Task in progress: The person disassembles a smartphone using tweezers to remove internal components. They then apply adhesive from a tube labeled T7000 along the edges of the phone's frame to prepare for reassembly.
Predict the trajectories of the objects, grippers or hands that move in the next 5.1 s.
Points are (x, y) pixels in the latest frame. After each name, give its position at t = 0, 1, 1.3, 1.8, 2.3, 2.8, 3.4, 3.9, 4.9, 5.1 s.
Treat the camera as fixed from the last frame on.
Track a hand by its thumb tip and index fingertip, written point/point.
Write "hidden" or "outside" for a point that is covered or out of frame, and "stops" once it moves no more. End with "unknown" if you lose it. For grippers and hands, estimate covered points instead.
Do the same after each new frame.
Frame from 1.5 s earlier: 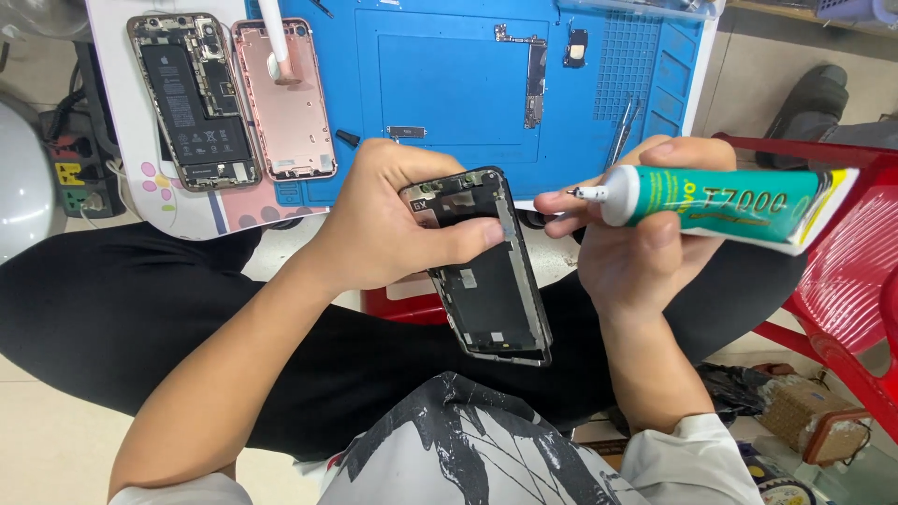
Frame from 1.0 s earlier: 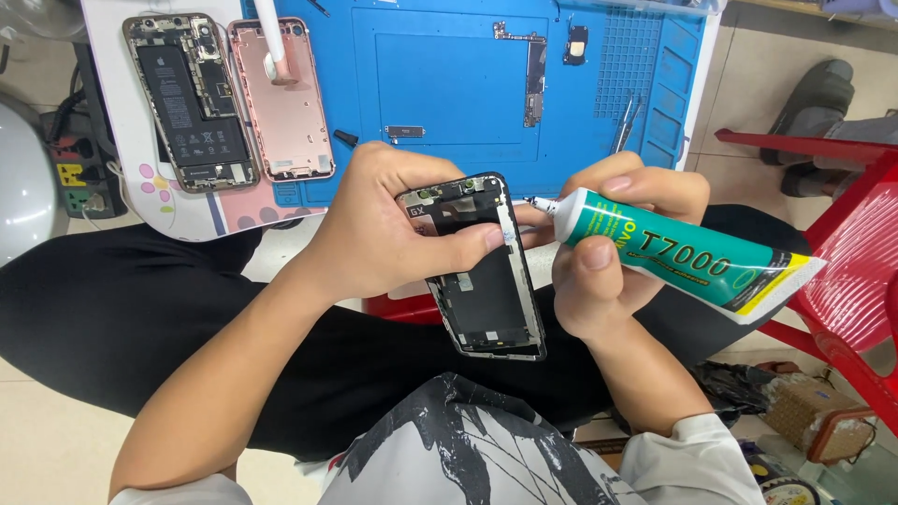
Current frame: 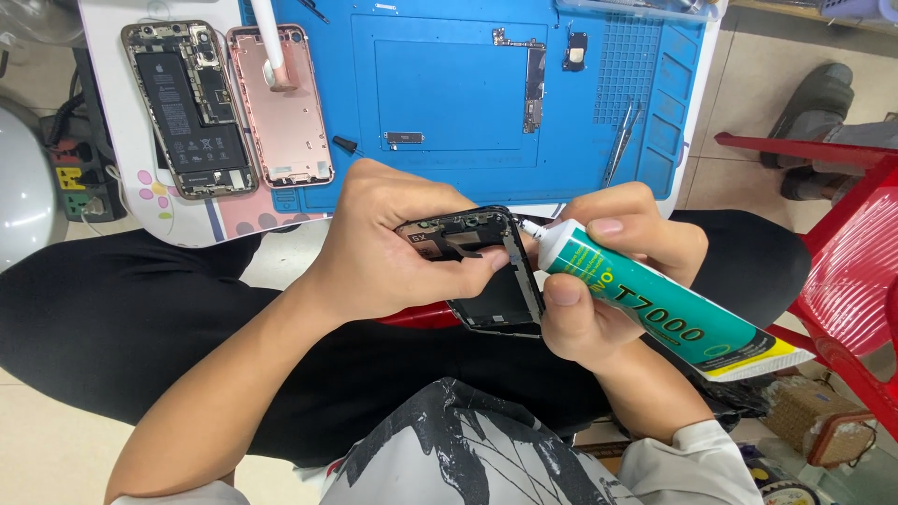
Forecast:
left hand: (504, 250)/(489, 247) (503, 249)/(489, 243) (502, 247)/(488, 241) (503, 249)/(489, 243) (502, 248)/(489, 240) (500, 248)/(486, 242) (501, 246)/(481, 241) (497, 244)/(477, 239) (493, 239)/(469, 236) (493, 239)/(465, 239)
right hand: (561, 279)/(610, 231) (565, 273)/(609, 228) (579, 283)/(618, 234) (565, 278)/(608, 232) (564, 276)/(607, 230) (562, 277)/(605, 231) (562, 281)/(603, 234) (559, 286)/(600, 236) (568, 284)/(604, 236) (567, 284)/(600, 234)

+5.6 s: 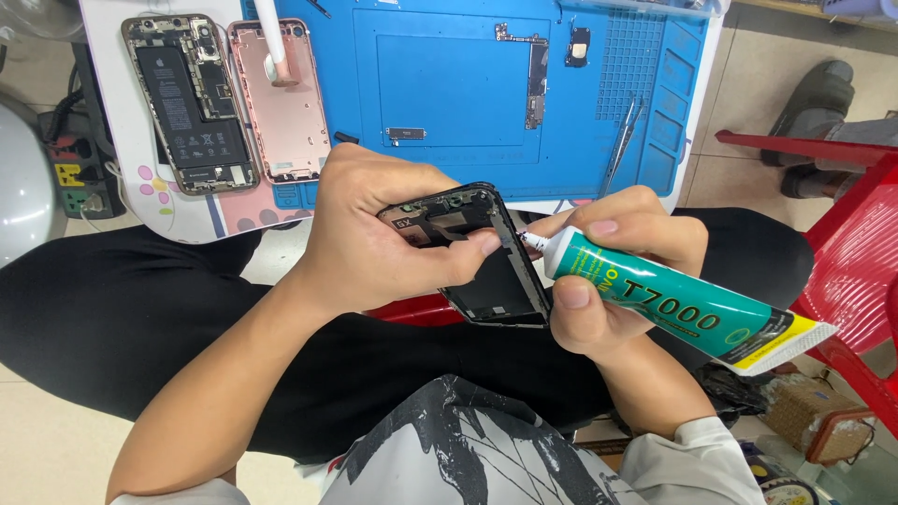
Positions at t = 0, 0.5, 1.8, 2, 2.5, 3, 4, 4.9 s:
black phone screen assembly: (474, 257) (472, 256) (477, 264) (480, 268) (459, 191) (479, 189) (530, 218) (518, 220)
green T7000 glue tube: (676, 302) (678, 303) (676, 295) (675, 289) (661, 191) (675, 213) (686, 308) (676, 326)
left hand: (494, 234)/(467, 230) (492, 232)/(464, 232) (500, 242)/(471, 247) (502, 245)/(476, 247) (426, 142)/(429, 163) (475, 190)/(489, 161) (487, 243)/(492, 204) (465, 217)/(484, 213)
right hand: (571, 280)/(604, 231) (573, 284)/(607, 234) (571, 275)/(604, 226) (585, 283)/(617, 222) (552, 188)/(605, 117) (539, 190)/(617, 138) (579, 228)/(677, 257) (576, 246)/(672, 289)

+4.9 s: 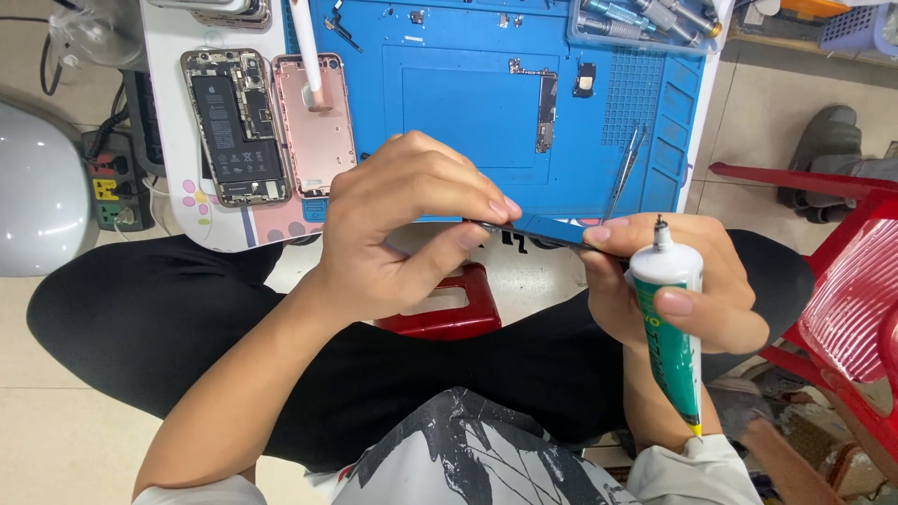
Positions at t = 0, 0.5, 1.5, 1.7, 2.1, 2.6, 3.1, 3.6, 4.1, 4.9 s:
black phone screen assembly: (530, 229) (503, 230) (532, 215) (524, 218) (527, 216) (522, 216) (523, 208) (522, 200) (525, 207) (521, 213)
green T7000 glue tube: (672, 325) (636, 298) (685, 256) (644, 256) (646, 231) (619, 247) (627, 262) (727, 251) (711, 260) (695, 272)
left hand: (485, 223)/(501, 221) (525, 239)/(521, 229) (502, 218)/(491, 167) (522, 223)/(519, 208) (505, 189)/(506, 184) (521, 201)/(534, 159) (524, 197)/(533, 166) (518, 189)/(530, 185) (522, 202)/(532, 195) (516, 202)/(535, 205)
right hand: (582, 255)/(667, 290) (543, 243)/(610, 253) (570, 219)/(653, 198) (543, 225)/(607, 195) (542, 196)/(630, 160) (538, 205)/(611, 184) (548, 210)/(628, 206) (653, 215)/(699, 177) (607, 247)/(645, 190) (587, 248)/(619, 196)

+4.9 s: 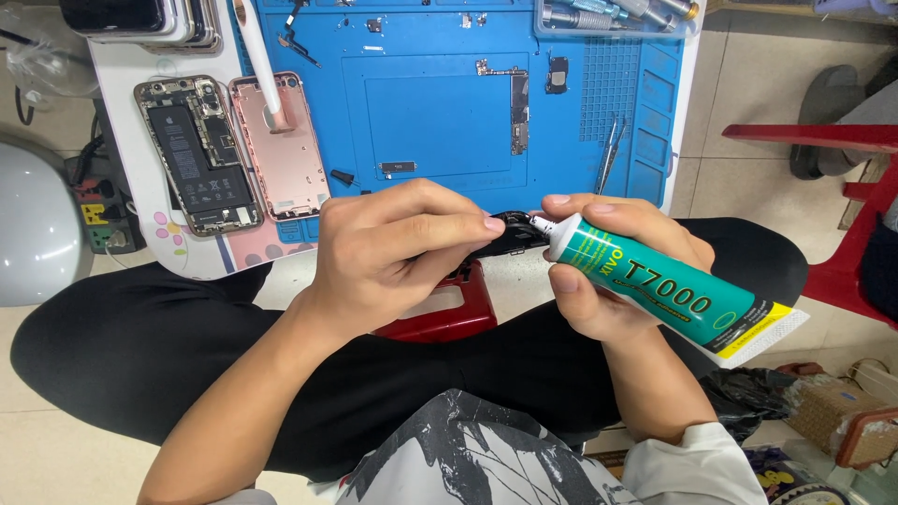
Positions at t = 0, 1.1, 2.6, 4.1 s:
green T7000 glue tube: (666, 288) (668, 288) (692, 284) (711, 296)
left hand: (480, 222)/(496, 228) (479, 224)/(491, 229) (472, 226)/(479, 232) (460, 233)/(467, 248)
right hand: (556, 266)/(586, 209) (558, 266)/(586, 212) (574, 268)/(595, 216) (582, 282)/(601, 229)

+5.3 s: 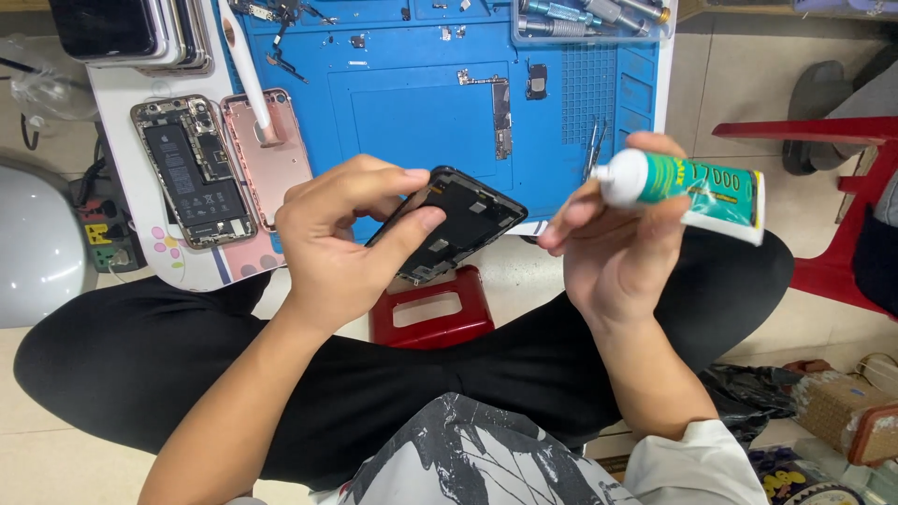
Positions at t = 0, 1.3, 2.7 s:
black phone screen assembly: (446, 224) (468, 248) (464, 227)
green T7000 glue tube: (683, 189) (626, 290) (642, 250)
left hand: (437, 208)/(421, 184) (464, 241)/(464, 244) (458, 222)/(458, 212)
right hand: (681, 207)/(633, 149) (502, 240)/(585, 224) (517, 224)/(591, 185)

